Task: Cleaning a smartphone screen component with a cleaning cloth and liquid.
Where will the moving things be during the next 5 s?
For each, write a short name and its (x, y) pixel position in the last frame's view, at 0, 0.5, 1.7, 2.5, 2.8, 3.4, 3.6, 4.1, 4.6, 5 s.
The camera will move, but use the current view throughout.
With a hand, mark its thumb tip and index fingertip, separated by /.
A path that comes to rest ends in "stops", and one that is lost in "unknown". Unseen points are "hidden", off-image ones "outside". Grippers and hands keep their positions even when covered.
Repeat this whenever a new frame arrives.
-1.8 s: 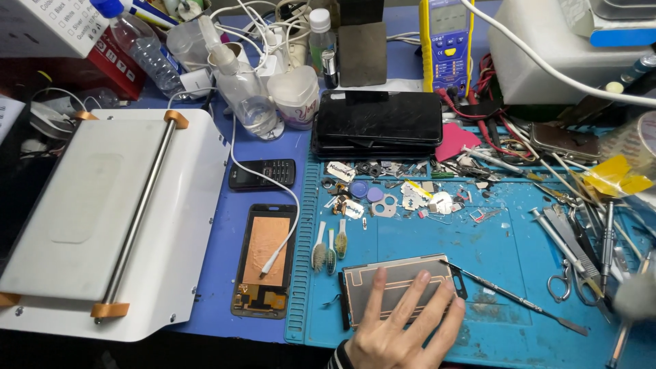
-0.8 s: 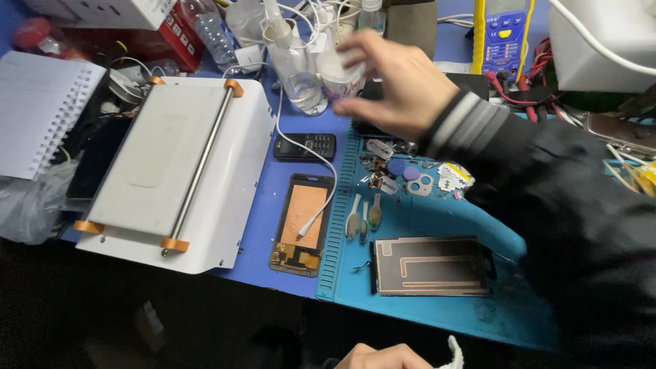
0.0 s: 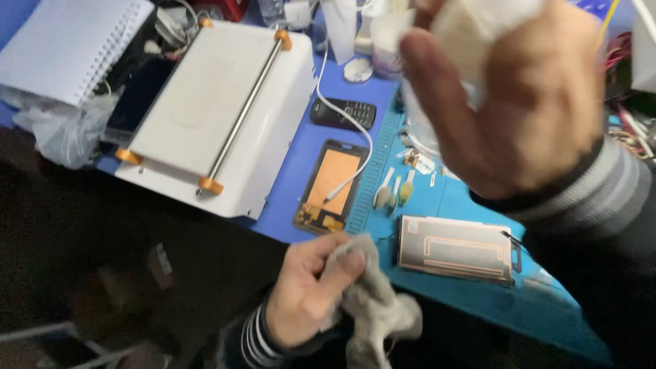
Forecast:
phone screen panel with copper traces: (454, 249) (454, 249) (454, 249) (454, 249) (454, 249) (454, 249) (454, 249) (454, 249) (459, 258) (461, 267)
grayish-white cleaning cloth: (374, 302) (364, 209) (348, 305) (397, 286) (453, 273) (495, 313) (518, 322) (563, 309) (573, 320) (571, 284)
clear spray bottle: (451, 87) (465, 289) (365, 30) (367, 39) (367, 39) (367, 39) (367, 39) (367, 39) hidden hidden
metal double-ended pry tool: (572, 275) (572, 275) (572, 275) (572, 275) (572, 275) (572, 275) (572, 275) (572, 275) (572, 275) (541, 259)
left hand: (359, 263)/(371, 268) (327, 200)/(374, 197) (339, 295)/(350, 293) (387, 281)/(386, 282) (445, 286)/(443, 280) (489, 309)/(477, 283) (495, 320)/(477, 303) (529, 337)/(526, 330) (500, 292)/(499, 245) (509, 295)/(501, 254)
right hand: (451, 66)/(478, 18) (463, 263)/(415, 236) outside (356, 163)/(365, 131) (446, 302)/(438, 257) (501, 337)/(503, 332) (530, 328)/(523, 316) (569, 312)/(543, 300) (553, 318)/(554, 302) (568, 295)/(580, 281)

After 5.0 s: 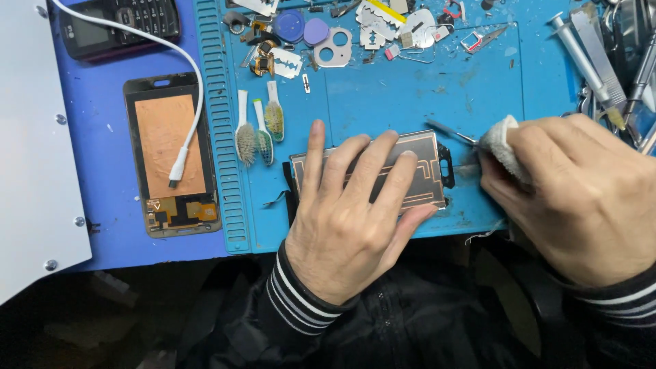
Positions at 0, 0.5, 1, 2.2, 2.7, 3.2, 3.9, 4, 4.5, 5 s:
phone screen panel with copper traces: (369, 179) (365, 174) (366, 176) (361, 174) (362, 175) (359, 177) (356, 183) (354, 184) (351, 184) (356, 181)
grayish-white cleaning cloth: (502, 146) (540, 172) (482, 199) (446, 161) (447, 163) (442, 165) (435, 156) (401, 153) (412, 149) (465, 146)
metal double-ended pry tool: (461, 137) (549, 126) stops
left hand: (433, 205)/(409, 154) (441, 237)/(435, 171) (421, 200)/(432, 177) (420, 198)/(428, 183) (421, 199)/(426, 187) (417, 196)/(424, 182) (418, 203)/(422, 192) (418, 207)/(421, 195) (415, 206)/(422, 189) (407, 199)/(420, 193)
right hand: (500, 159)/(513, 139) (518, 180)/(514, 152) (515, 226)/(475, 183) (479, 171)/(470, 160) (476, 171)/(465, 157) (476, 183)/(457, 161) (453, 167)/(427, 147) (430, 164)/(405, 144) (443, 160)/(420, 141) (491, 181)/(446, 139)

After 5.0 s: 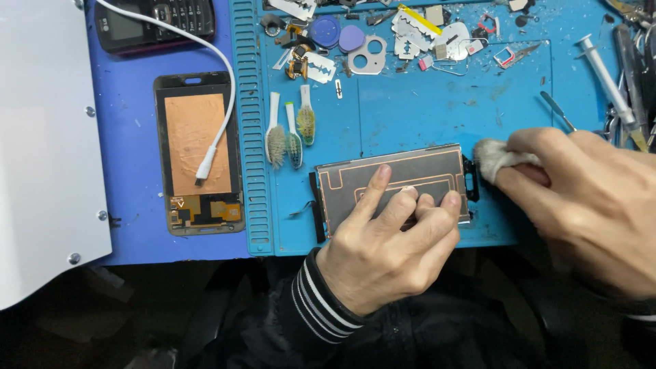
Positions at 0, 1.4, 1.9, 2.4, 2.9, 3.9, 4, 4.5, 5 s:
phone screen panel with copper traces: (393, 192) (384, 185) (389, 196) (385, 186) (383, 177) (397, 202) (395, 216) (368, 126) (344, 144)
grayish-white cleaning cloth: (496, 161) (442, 174) (413, 180) (434, 167) (398, 174) (453, 156) (471, 166) (446, 223) (491, 231)
left hand: (434, 210)/(449, 205) (422, 221)/(386, 148) (433, 226)/(391, 153) (432, 221)/(381, 147) (414, 213)/(386, 136) (430, 219)/(420, 166) (467, 245)/(440, 194) (398, 136)/(408, 110) (355, 143)/(351, 104)
right hand: (521, 197)/(478, 152) (468, 180)/(458, 163) (449, 196)/(433, 177) (452, 184)/(432, 173) (435, 185)/(419, 177) (452, 200)/(466, 174) (468, 196)/(482, 177) (437, 179)/(432, 154) (488, 189)/(476, 172)

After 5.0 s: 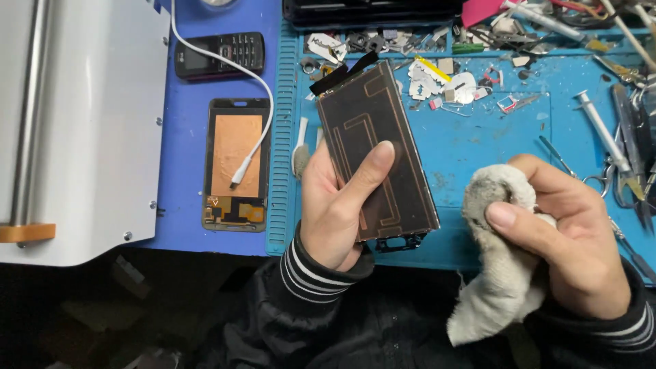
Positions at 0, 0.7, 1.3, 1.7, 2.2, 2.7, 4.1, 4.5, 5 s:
phone screen panel with copper traces: (375, 154) (377, 155) (375, 149) (384, 156) (364, 146) (394, 162) (416, 180) (417, 184) (427, 193)
grayish-white cleaning cloth: (499, 251) (472, 245) (453, 197) (456, 186) (452, 200) (468, 192) (492, 179) (495, 179) (510, 160)
left hand: (384, 151)/(384, 126) (397, 162)/(384, 131) (399, 145)/(391, 126) (397, 145)/(389, 123) (390, 142)/(378, 129) (413, 155)/(405, 132) (437, 177)/(437, 138) (439, 180)/(438, 141) (449, 189)/(451, 150)
right hand: (497, 213)/(487, 198) (448, 233)/(443, 225) (433, 203)/(427, 190) (433, 198)/(428, 182) (430, 208)/(424, 196) (441, 196)/(436, 184) (475, 136)/(470, 125) (476, 145)/(472, 132) (498, 122)/(494, 113)

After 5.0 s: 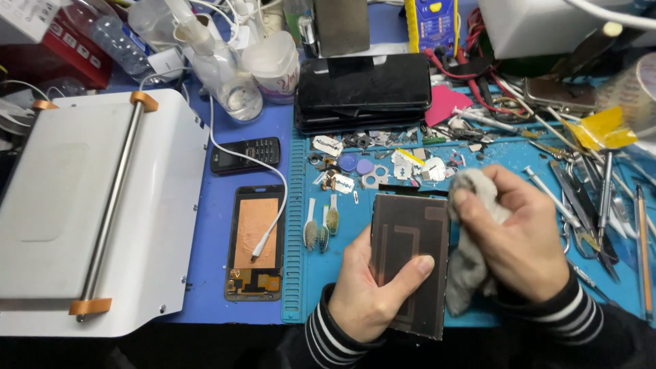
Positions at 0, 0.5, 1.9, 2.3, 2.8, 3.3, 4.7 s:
phone screen panel with copper traces: (408, 264) (397, 250) (391, 252) (400, 266) (394, 256) (376, 244) (404, 263)
grayish-white cleaning cloth: (472, 234) (468, 253) (456, 256) (464, 246) (459, 258) (442, 266) (467, 246)
left hand: (423, 259)/(421, 229) (408, 246)/(405, 221) (411, 252)/(406, 223) (414, 261)/(411, 230) (413, 260)/(406, 231) (398, 249)/(390, 223) (419, 266)/(420, 231)
right hand: (455, 206)/(452, 199) (458, 214)/(454, 210) (441, 235)/(435, 223) (445, 223)/(442, 212) (445, 225)/(444, 217) (428, 242)/(432, 234) (451, 218)/(448, 206)

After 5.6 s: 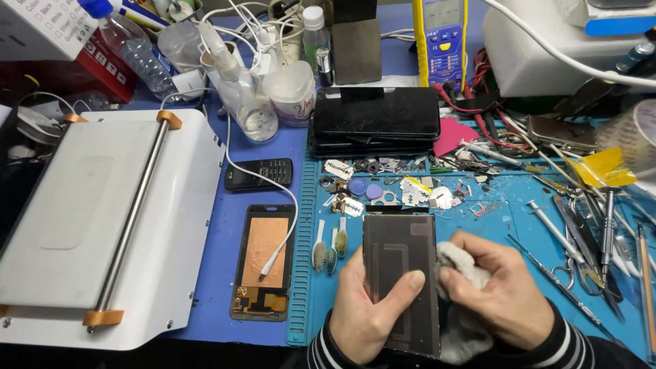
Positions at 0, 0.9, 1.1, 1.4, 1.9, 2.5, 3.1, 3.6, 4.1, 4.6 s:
phone screen panel with copper traces: (402, 283) (397, 282) (412, 295) (401, 279) (402, 289) (387, 266) (388, 265) (383, 271) (351, 254) (363, 252)
grayish-white cleaning cloth: (461, 297) (457, 297) (473, 275) (460, 287) (460, 284) (463, 328) (454, 294) (446, 290) (437, 344) (459, 318)
left hand: (419, 282)/(415, 253) (413, 279)/(409, 255) (427, 291)/(423, 261) (419, 279)/(413, 254) (414, 282)/(406, 256) (397, 264)/(391, 244) (407, 266)/(399, 239) (395, 265)/(386, 247) (364, 250)/(355, 234) (366, 254)/(353, 221)
right hand: (446, 273)/(440, 260) (441, 273)/(446, 271) (456, 249)/(454, 243) (446, 263)/(442, 253) (439, 265)/(440, 259) (441, 314)/(444, 312) (435, 285)/(434, 276) (426, 284)/(427, 280) (427, 355)/(437, 347) (436, 300)/(433, 270)

